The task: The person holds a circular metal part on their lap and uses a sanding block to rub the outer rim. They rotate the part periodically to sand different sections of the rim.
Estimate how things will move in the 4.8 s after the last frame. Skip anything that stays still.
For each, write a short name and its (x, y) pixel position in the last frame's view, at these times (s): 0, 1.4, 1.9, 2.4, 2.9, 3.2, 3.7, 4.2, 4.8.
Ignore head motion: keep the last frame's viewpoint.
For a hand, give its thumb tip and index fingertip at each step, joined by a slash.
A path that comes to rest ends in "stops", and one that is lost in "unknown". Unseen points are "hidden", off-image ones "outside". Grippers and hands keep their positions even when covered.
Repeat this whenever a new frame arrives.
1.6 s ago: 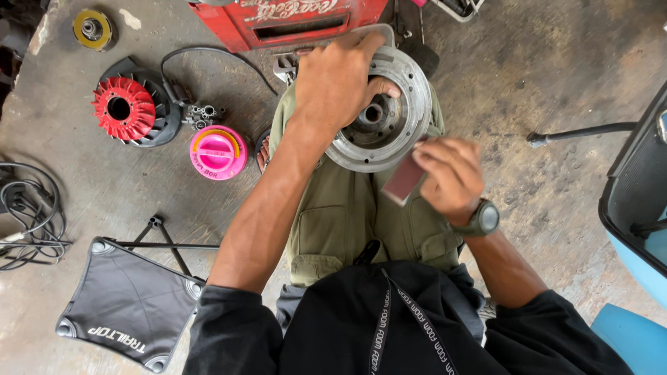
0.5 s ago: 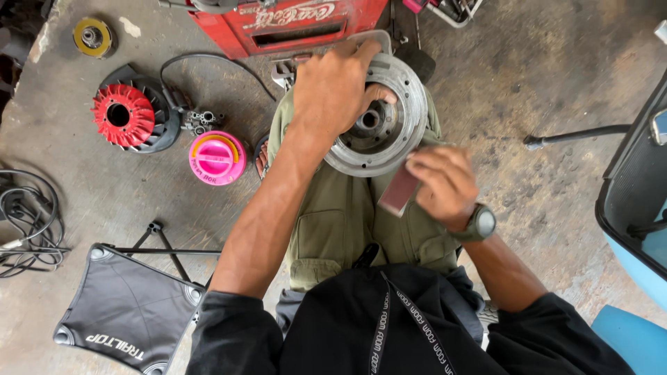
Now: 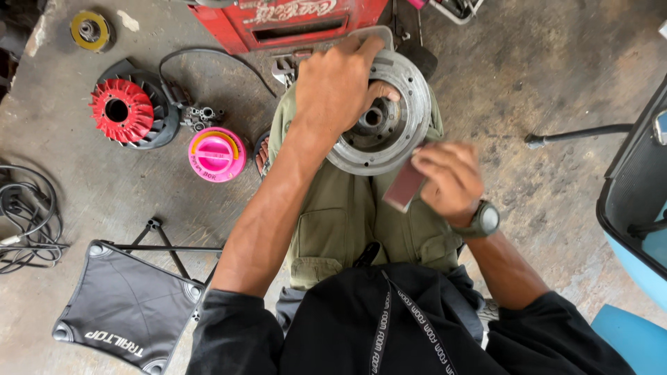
maroon sanding block: (406, 182) (415, 169) (407, 179) (403, 187) (405, 183) (403, 180) (415, 164) (421, 165) (423, 163)
left hand: (399, 96)/(378, 36) (401, 96)/(380, 41) (398, 102)/(381, 43) (398, 103)/(384, 47) (398, 102)/(386, 45) (399, 102)/(387, 44) (399, 101)/(385, 44) stops
right hand: (409, 159)/(418, 160) (427, 157)/(424, 158) (403, 171)/(409, 164) (412, 165)/(411, 162) (420, 162)/(417, 163) (414, 162)/(417, 159) (422, 145)/(425, 146) (428, 169)/(422, 160) (425, 150)/(429, 151)

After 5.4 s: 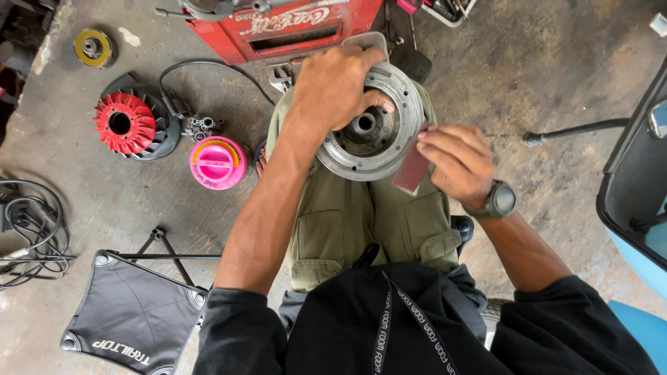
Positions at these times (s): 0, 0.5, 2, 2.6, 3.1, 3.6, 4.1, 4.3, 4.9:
maroon sanding block: (415, 162) (417, 163) (422, 156) (449, 158) (418, 160) (418, 158) (411, 170) (403, 175) (403, 179)
left hand: (394, 109)/(379, 57) (395, 115)/(386, 61) (395, 115)/(390, 59) (391, 126)/(406, 71) (405, 128)/(382, 42) (407, 132)/(381, 49) (406, 132)/(379, 45) stops
right hand: (425, 147)/(421, 151) (423, 158)/(417, 157) (422, 146)/(422, 144) (430, 170)/(456, 138) (428, 144)/(422, 145) (422, 156)/(416, 154) (411, 154)/(413, 152) (420, 150)/(414, 151) (413, 169)/(411, 160)

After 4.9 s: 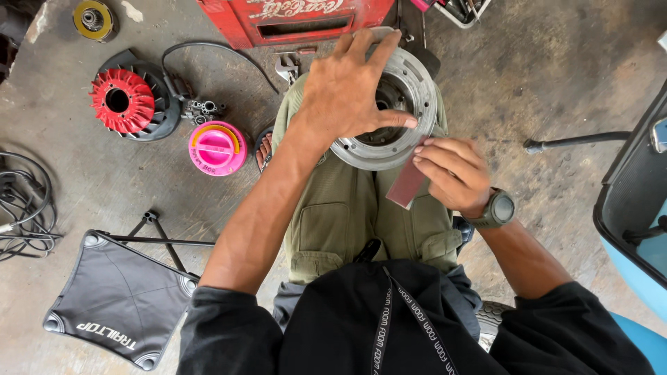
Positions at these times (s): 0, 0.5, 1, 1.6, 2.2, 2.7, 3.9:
maroon sanding block: (412, 175) (428, 154) (426, 159) (412, 176) (413, 174) (441, 171) (397, 181)
right hand: (423, 165)/(421, 156) (433, 139)/(435, 139) (433, 154)/(427, 153) (425, 158)/(424, 156) (413, 168)/(419, 164) (457, 150)/(455, 158) (420, 169)/(420, 158)

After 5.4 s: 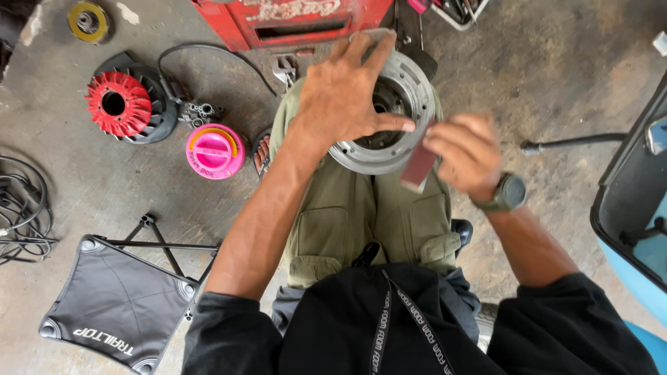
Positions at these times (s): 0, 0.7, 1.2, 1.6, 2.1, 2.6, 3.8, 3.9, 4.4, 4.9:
maroon sanding block: (421, 158) (423, 168) (416, 172) (403, 184) (404, 182) (401, 182) (407, 185) (418, 169) (425, 163) (429, 164)
left hand: (417, 128)/(388, 31) (389, 132)/(407, 49) (387, 128)/(415, 48) (387, 129)/(414, 47) (391, 129)/(413, 44) (389, 123)/(411, 43) (389, 128)/(410, 44) stops
right hand: (426, 141)/(431, 136) (423, 164)/(423, 158) (421, 180)/(420, 162) (413, 170)/(419, 160) (412, 167)/(420, 163) (423, 166)/(410, 167) (413, 171)/(420, 159) (419, 173)/(422, 160) (425, 158)/(427, 153) (431, 155)/(433, 150)

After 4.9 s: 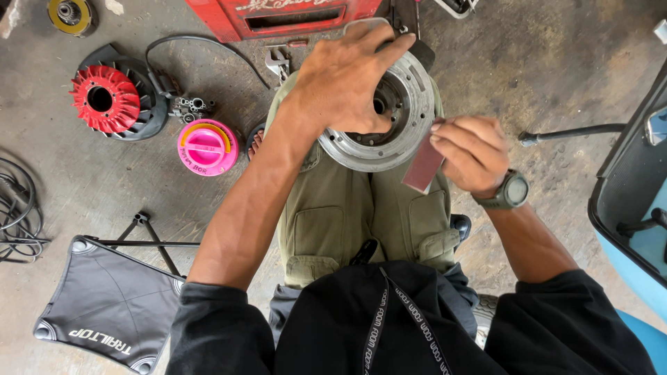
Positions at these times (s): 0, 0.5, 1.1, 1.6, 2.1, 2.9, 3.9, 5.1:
maroon sanding block: (426, 159) (427, 157) (425, 164) (430, 147) (428, 143) (422, 147) (422, 155) (397, 172)
right hand: (428, 151)/(430, 146) (435, 141)/(428, 142) (429, 144)/(429, 145) (436, 129)/(434, 133) (426, 140)/(426, 132) (421, 137)/(429, 133) (428, 155)/(422, 149) (420, 159)/(421, 151)

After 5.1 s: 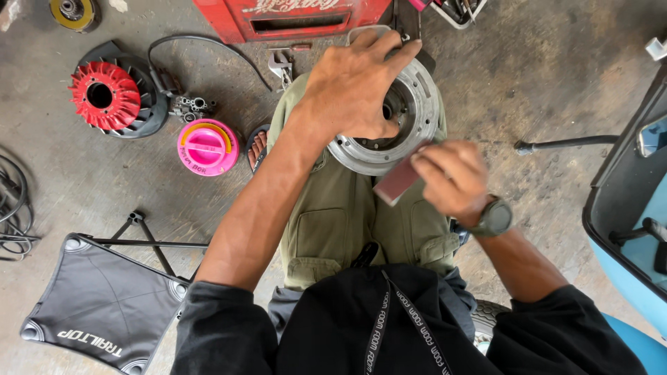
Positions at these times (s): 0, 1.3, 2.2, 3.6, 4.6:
maroon sanding block: (402, 177) (417, 164) (421, 170) (426, 172) (419, 178)

